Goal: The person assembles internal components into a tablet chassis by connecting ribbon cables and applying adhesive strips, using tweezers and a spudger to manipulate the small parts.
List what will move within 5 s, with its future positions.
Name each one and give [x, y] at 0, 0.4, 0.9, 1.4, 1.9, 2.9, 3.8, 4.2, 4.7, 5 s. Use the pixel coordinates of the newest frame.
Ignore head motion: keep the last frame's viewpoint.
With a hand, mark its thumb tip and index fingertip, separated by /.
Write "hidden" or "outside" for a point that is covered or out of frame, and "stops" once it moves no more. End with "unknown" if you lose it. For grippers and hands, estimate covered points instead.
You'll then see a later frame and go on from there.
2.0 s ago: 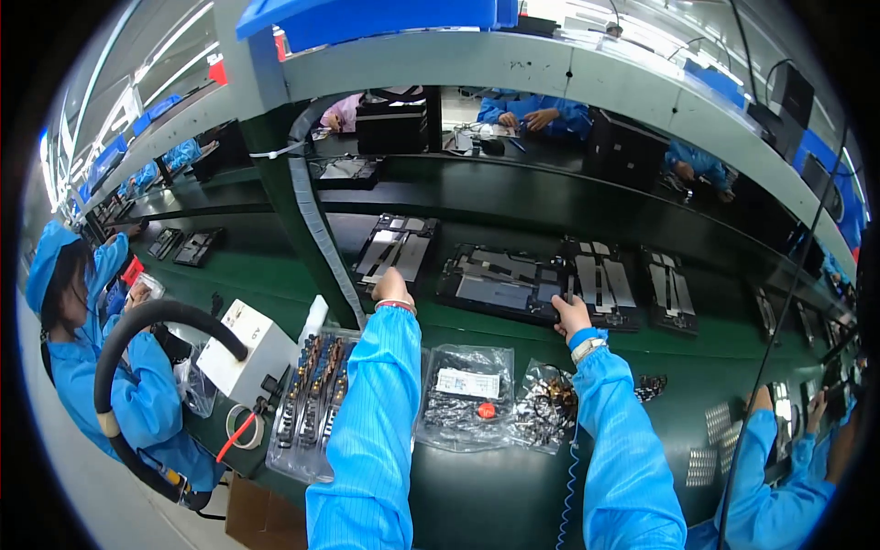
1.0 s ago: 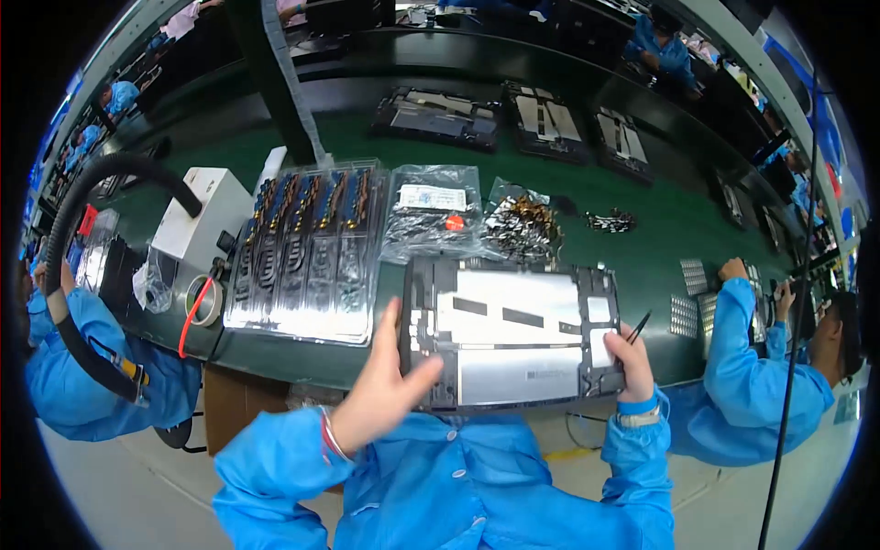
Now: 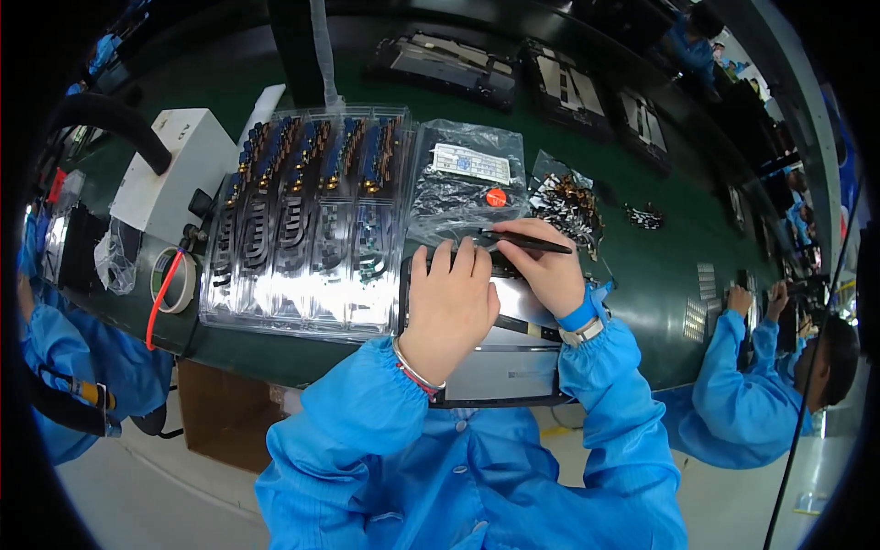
black tweezers: [529, 242] [528, 246] [478, 454] [190, 387] [562, 278] [568, 285] [668, 346] [636, 404] [519, 406] [507, 384]
left hand: [485, 284]/[478, 248] [486, 288]/[487, 249] [346, 377]/[363, 361] [153, 391]/[155, 356] [496, 289]/[500, 260] [494, 294]/[500, 257] [359, 238]/[358, 215] [299, 158]/[297, 150] [368, 377]/[388, 368] [448, 451]/[459, 443]
right hand: [502, 245]/[498, 223] [506, 248]/[501, 231] [447, 462]/[430, 447] [166, 399]/[160, 395] [539, 277]/[536, 263] [536, 285]/[535, 267] [633, 332]/[625, 333] [616, 396]/[613, 396] [480, 408]/[447, 399] [447, 395]/[432, 386]

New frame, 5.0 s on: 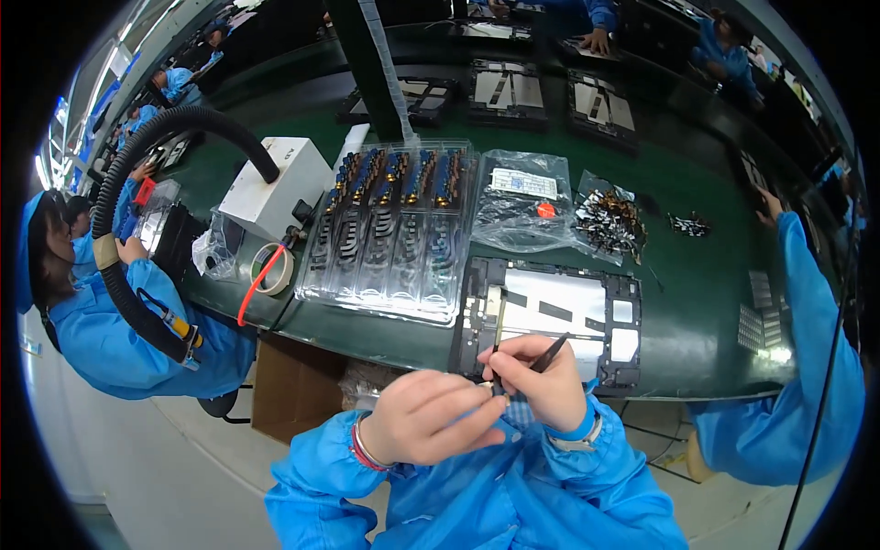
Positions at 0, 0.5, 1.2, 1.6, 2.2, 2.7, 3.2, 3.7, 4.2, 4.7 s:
black tweezers: [545, 357] [535, 397] [508, 423] [524, 431] [529, 450] [568, 415] [641, 398] [609, 302] [583, 323] [565, 328]
black ribbon cable: [498, 337] [501, 328] [456, 389] [472, 419] [475, 402] [501, 376] [525, 336] [545, 301] [561, 273] [559, 273]
left hand: [483, 409]/[492, 397] [483, 383]/[487, 362] [351, 402]/[341, 389] [447, 404]/[449, 381] [465, 403]/[461, 389] [408, 269]/[407, 262] [393, 252]/[394, 242] [540, 271]/[552, 251] [540, 282]/[553, 234] [538, 283]/[554, 233]
right hand: [490, 361]/[479, 355] [503, 382]/[499, 365] [470, 421]/[462, 403] [477, 433]/[472, 409] [476, 422]/[477, 402] [519, 392]/[521, 378] [606, 379]/[610, 364] [609, 276]/[606, 262] [581, 296]/[576, 272] [580, 303]/[568, 276]

